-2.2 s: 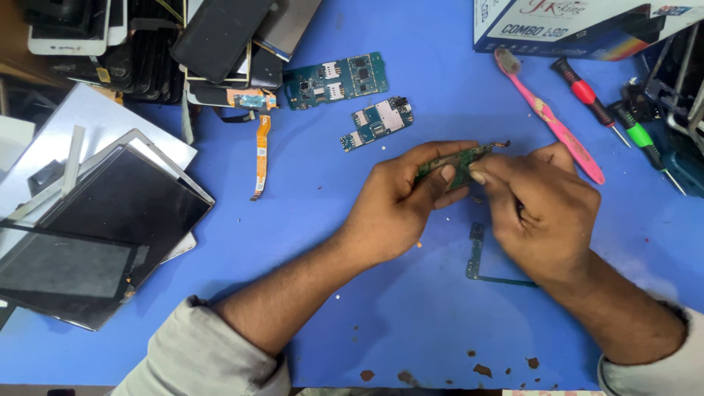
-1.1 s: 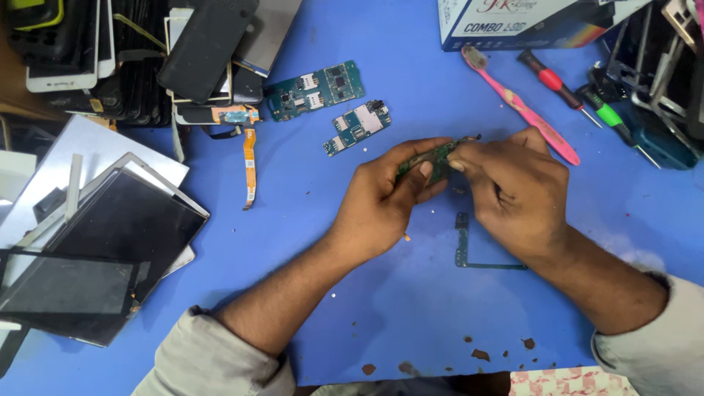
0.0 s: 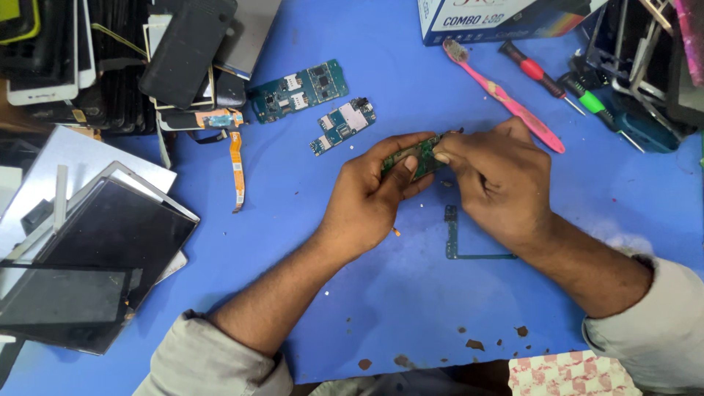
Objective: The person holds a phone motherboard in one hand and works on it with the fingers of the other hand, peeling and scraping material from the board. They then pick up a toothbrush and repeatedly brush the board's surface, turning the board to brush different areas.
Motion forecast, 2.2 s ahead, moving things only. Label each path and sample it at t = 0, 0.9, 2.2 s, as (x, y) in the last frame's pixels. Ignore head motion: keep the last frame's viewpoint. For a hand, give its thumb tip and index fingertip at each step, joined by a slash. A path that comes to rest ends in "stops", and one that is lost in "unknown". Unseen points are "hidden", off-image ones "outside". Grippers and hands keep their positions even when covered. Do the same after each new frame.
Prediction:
left hand: (412, 160)/(431, 141) (423, 156)/(440, 135) (403, 168)/(408, 156)
right hand: (448, 150)/(442, 146) (471, 150)/(453, 148) (467, 136)/(447, 124)

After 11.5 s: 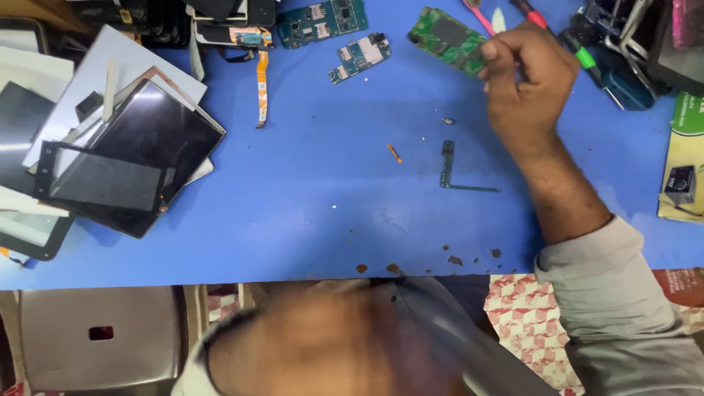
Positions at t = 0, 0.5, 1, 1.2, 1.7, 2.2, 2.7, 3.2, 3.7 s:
green phone motherboard: (451, 42) (418, 35) (409, 56) (403, 51) (406, 51) (407, 48) (410, 51) stops
small metal scalpel blade: (498, 22) (448, 5) (469, 19) (479, 24) (427, 60) (431, 54) (430, 57) (436, 57) (425, 61)
right hand: (491, 39)/(493, 58) (448, 15)/(450, 32) (489, 17)/(491, 1) (474, 41)/(491, 16) (438, 68)/(442, 56) (445, 58)/(446, 52) (445, 57)/(447, 54) (451, 59)/(452, 58) (440, 61)/(442, 56)

